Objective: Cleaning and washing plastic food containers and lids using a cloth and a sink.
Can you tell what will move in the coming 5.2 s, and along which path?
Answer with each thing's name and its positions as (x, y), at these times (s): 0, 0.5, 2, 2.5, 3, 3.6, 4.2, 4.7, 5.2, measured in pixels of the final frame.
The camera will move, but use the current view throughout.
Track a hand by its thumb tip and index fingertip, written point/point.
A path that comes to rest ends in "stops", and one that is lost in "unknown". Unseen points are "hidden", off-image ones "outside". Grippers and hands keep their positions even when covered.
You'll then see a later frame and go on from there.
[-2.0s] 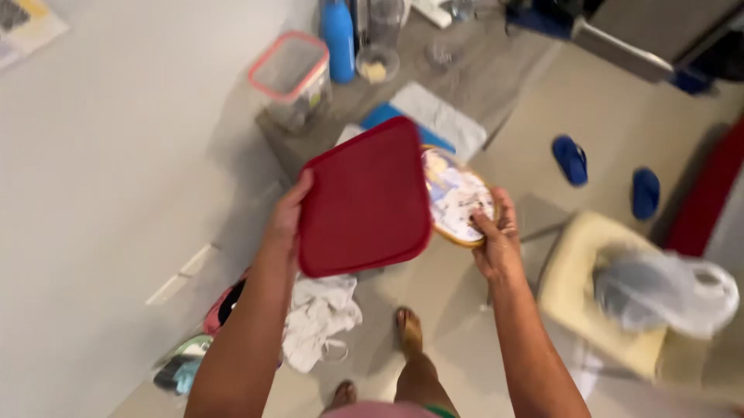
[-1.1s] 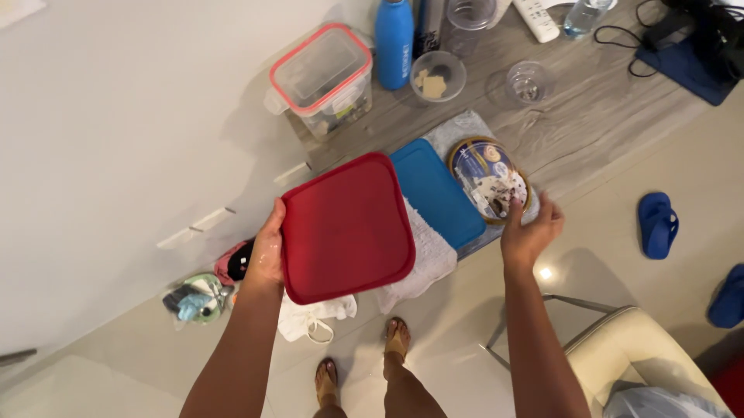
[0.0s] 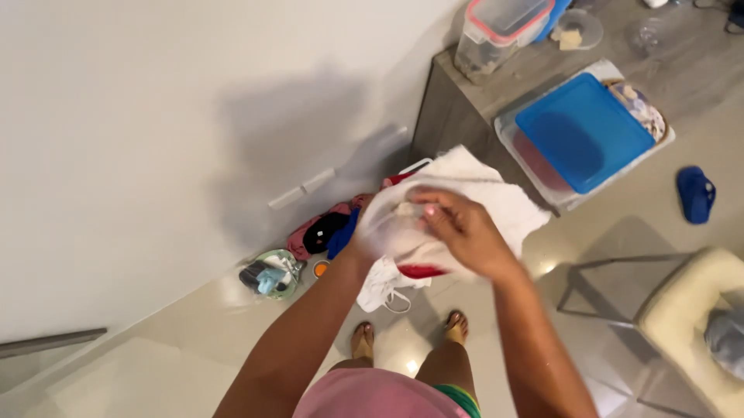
red rectangular ice cream lid: (418, 232) (426, 224) (355, 207) (427, 192) (460, 239) (499, 316) (384, 334) (370, 329) (391, 340)
white drying cloth: (459, 209) (432, 248) (390, 202) (414, 249) (421, 272) (459, 361) (426, 376) (397, 400) (417, 395)
left hand: (363, 181)/(376, 187) (338, 143)/(340, 148) (386, 149)/(356, 149) (398, 263)/(388, 246) (457, 217)/(440, 166) (464, 278)/(449, 273) (429, 285)/(395, 242) (462, 367)/(439, 351) (445, 343)/(437, 332)
right hand: (464, 196)/(463, 184) (476, 246)/(477, 228) (424, 231)/(446, 230) (449, 230)/(445, 213) (480, 287)/(434, 252) (512, 377)/(504, 341) (430, 375)/(425, 337) (414, 386)/(404, 359) (449, 357)/(450, 338)

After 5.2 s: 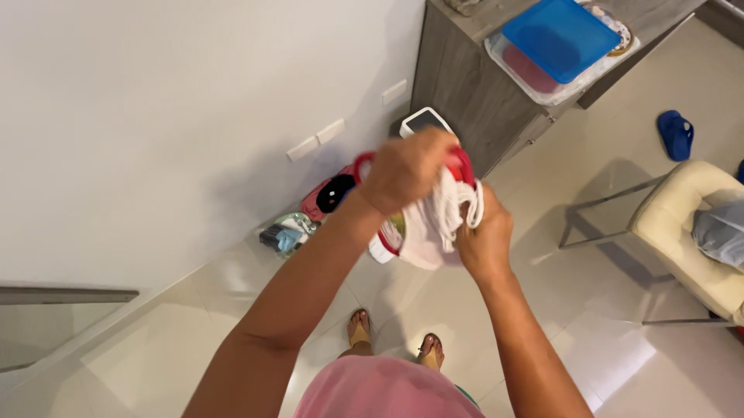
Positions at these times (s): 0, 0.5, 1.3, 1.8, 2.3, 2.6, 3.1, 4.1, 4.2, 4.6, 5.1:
red rectangular ice cream lid: (409, 200) (401, 195) (464, 158) (468, 182) (462, 172) (447, 161) (414, 269) (443, 246) (444, 235) (432, 254) (450, 257)
white drying cloth: (437, 217) (451, 261) (452, 209) (427, 228) (417, 192) (458, 194) (421, 181) (408, 172) (396, 165) (407, 173) (400, 162)
left hand: (457, 155)/(448, 145) (479, 239)/(469, 173) (450, 213)/(423, 167) (408, 178)/(407, 162) (476, 229)/(488, 205) (481, 221)/(507, 190) (495, 246)/(483, 234) (507, 190)/(499, 189) (479, 154)/(478, 162) (514, 194)/(503, 201) (508, 192)/(503, 184)
right hand: (465, 206)/(464, 187) (456, 237)/(452, 213) (492, 218)/(489, 209) (505, 207)/(502, 183) (488, 224)/(482, 200) (476, 240)/(471, 207) (444, 279)/(438, 269) (468, 225)/(460, 231) (477, 228)/(467, 236) (470, 236)/(461, 243) (468, 231)/(465, 232)

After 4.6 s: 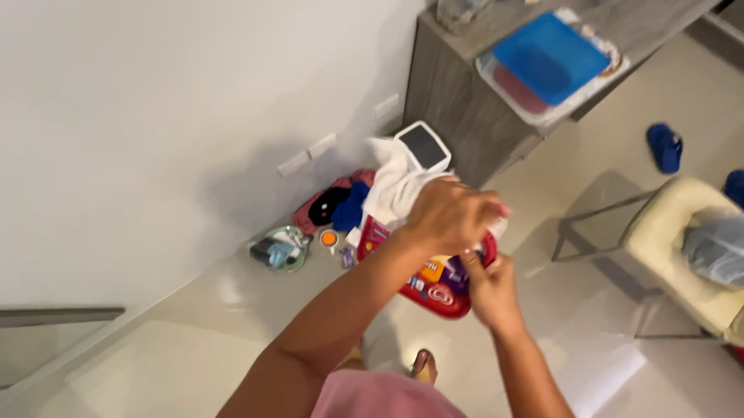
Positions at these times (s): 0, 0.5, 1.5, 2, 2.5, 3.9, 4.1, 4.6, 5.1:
red rectangular ice cream lid: (428, 265) (446, 268) (478, 221) (493, 236) (475, 194) outside stops
white drying cloth: (401, 186) (394, 175) (385, 181) (447, 182) (417, 141) (406, 42) (395, 67) (391, 76) (483, 24)
clear round plastic lid: hidden hidden hidden hidden hidden outside (516, 21) (539, 3) (448, 31)
left hand: (507, 208)/(496, 214) (502, 206)/(496, 197) (450, 193)/(436, 193) (508, 191)/(507, 151) (482, 100)/(471, 100) outside/(397, 13) (375, 30)/(372, 37) (372, 56)/(368, 49) (486, 44)/(489, 11)
right hand: (465, 248)/(456, 254) (463, 242)/(460, 243) (567, 214)/(474, 214) (568, 216)/(509, 191) (563, 186)/(510, 170) (508, 44)/(515, 17) (510, 52)/(533, 4) (522, 33)/outside (512, 30)/(475, 15)

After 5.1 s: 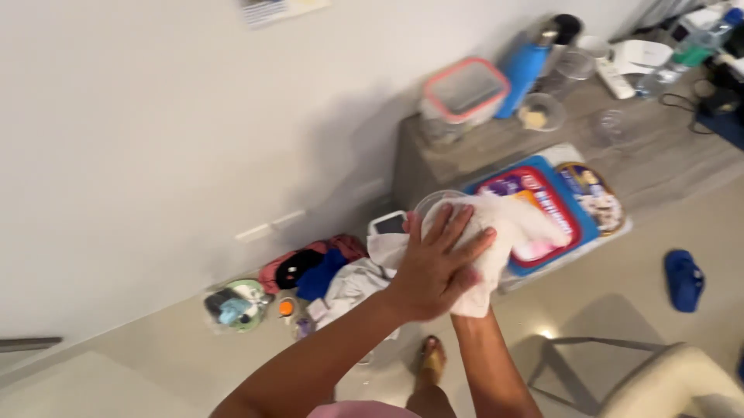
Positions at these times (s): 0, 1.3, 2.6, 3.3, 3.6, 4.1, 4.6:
white drying cloth: (477, 242) (375, 309) (401, 323) (384, 297) (340, 342) (335, 331) (340, 324)
clear round plastic lid: (442, 216) (391, 304) (413, 312) (404, 299) (365, 326) (360, 317) (368, 319)
left hand: (474, 266)/(487, 230) (363, 340)/(371, 312) (384, 403)/(422, 336) (373, 281)/(366, 259) (373, 313)/(357, 283) (353, 279)/(356, 277) (362, 277)/(368, 275)
right hand: (516, 238)/(480, 201) (432, 290)/(381, 258) (472, 310)/(419, 272) (425, 294)/(438, 287) (404, 315)/(395, 316) (371, 320)/(382, 328) (378, 312)/(389, 323)

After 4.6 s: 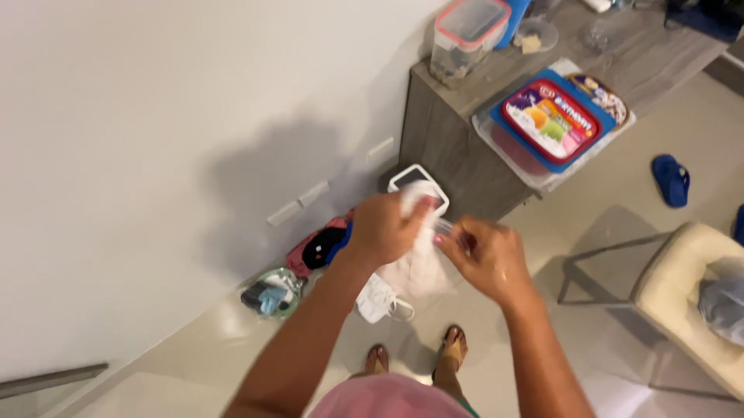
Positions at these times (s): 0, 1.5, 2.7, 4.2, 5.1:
oval gold-rimmed ice cream lid: (602, 100) (602, 100) (654, 42) (407, 232) (442, 205)
white drying cloth: (416, 246) (457, 124) (411, 125) (347, 187) (382, 182)
clear round plastic lid: (444, 228) (518, 138) hidden hidden hidden
left hand: (428, 192)/(426, 201) (427, 101)/(442, 97) (388, 118)/(403, 118) (426, 162)/(417, 167) (364, 160)/(359, 176)
right hand: (448, 226)/(459, 234) (555, 130)/(560, 139) (648, 100)/(651, 80) (425, 227)/(426, 223) (498, 185)/(463, 185)

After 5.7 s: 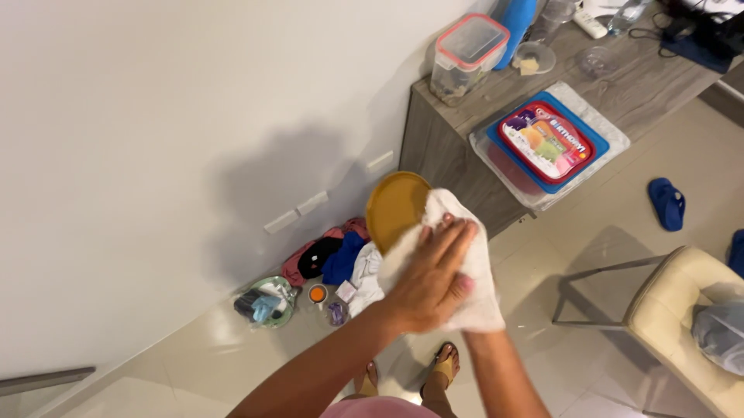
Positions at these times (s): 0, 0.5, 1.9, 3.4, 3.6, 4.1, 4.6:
oval gold-rimmed ice cream lid: (409, 223) (425, 242) (429, 260) (406, 222) (439, 242) (425, 261) (446, 221)
white drying cloth: (451, 261) (402, 242) (367, 219) (455, 258) (428, 189) (431, 214) (404, 204)
left hand: (459, 263)/(455, 220) (455, 272)/(459, 236) (420, 238)/(429, 207) (466, 265)/(468, 226) (446, 210)/(428, 170) (462, 215)/(436, 202) (412, 201)/(401, 191)
right hand: (464, 253)/(461, 219) (467, 245)/(445, 224) (481, 247)/(449, 226) (450, 269)/(451, 240) (454, 272)/(454, 230) (449, 237)/(448, 222) (507, 222)/(502, 221)

